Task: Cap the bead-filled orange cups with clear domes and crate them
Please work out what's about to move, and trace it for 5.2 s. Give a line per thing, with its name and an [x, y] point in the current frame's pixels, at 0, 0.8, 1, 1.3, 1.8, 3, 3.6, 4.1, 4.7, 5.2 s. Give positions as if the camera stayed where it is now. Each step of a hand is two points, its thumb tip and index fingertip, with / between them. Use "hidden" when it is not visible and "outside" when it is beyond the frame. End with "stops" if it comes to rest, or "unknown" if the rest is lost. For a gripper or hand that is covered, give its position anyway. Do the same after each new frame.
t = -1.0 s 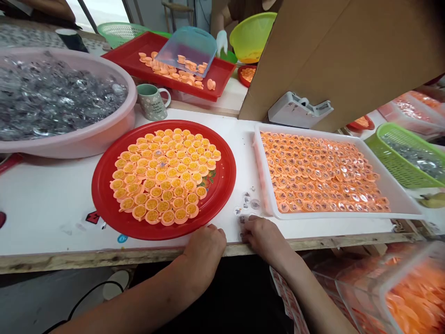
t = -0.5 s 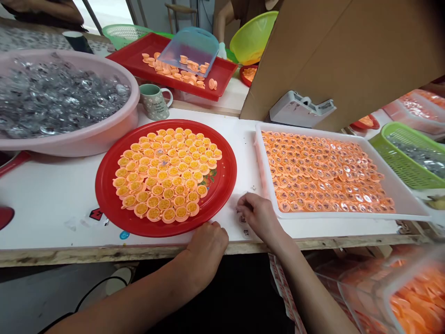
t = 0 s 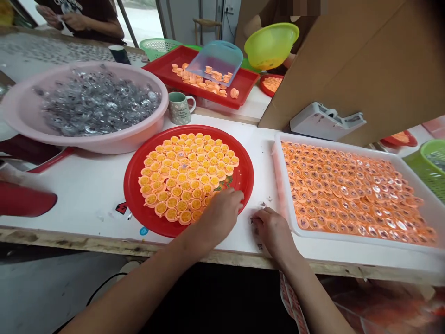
bead-filled orange cup: [209, 199] [222, 199] [226, 199] [221, 215] [221, 218] [220, 223] [222, 222] [234, 220] [234, 217] [237, 219]
clear plastic dome: [260, 247] [260, 247] [260, 247] [260, 247] [241, 234] [231, 227] [231, 227] [237, 217] [236, 215] [239, 217]
left hand: [233, 203]/[236, 212] [220, 195]/[223, 199] [223, 198]/[225, 200] [230, 220]/[232, 212] [228, 215]/[230, 210] [229, 228]/[228, 218] [227, 222]/[230, 216] [233, 219]/[237, 212] [240, 226]/[240, 224] [238, 227]/[243, 229]
right hand: [260, 219]/[254, 223] [255, 220]/[251, 225] [258, 219]/[254, 226] [254, 221]/[249, 222] [242, 230]/[240, 235] [239, 228]/[238, 224] [236, 229]/[238, 230] [240, 218]/[242, 220] [239, 222]/[241, 226] [246, 229]/[241, 230]

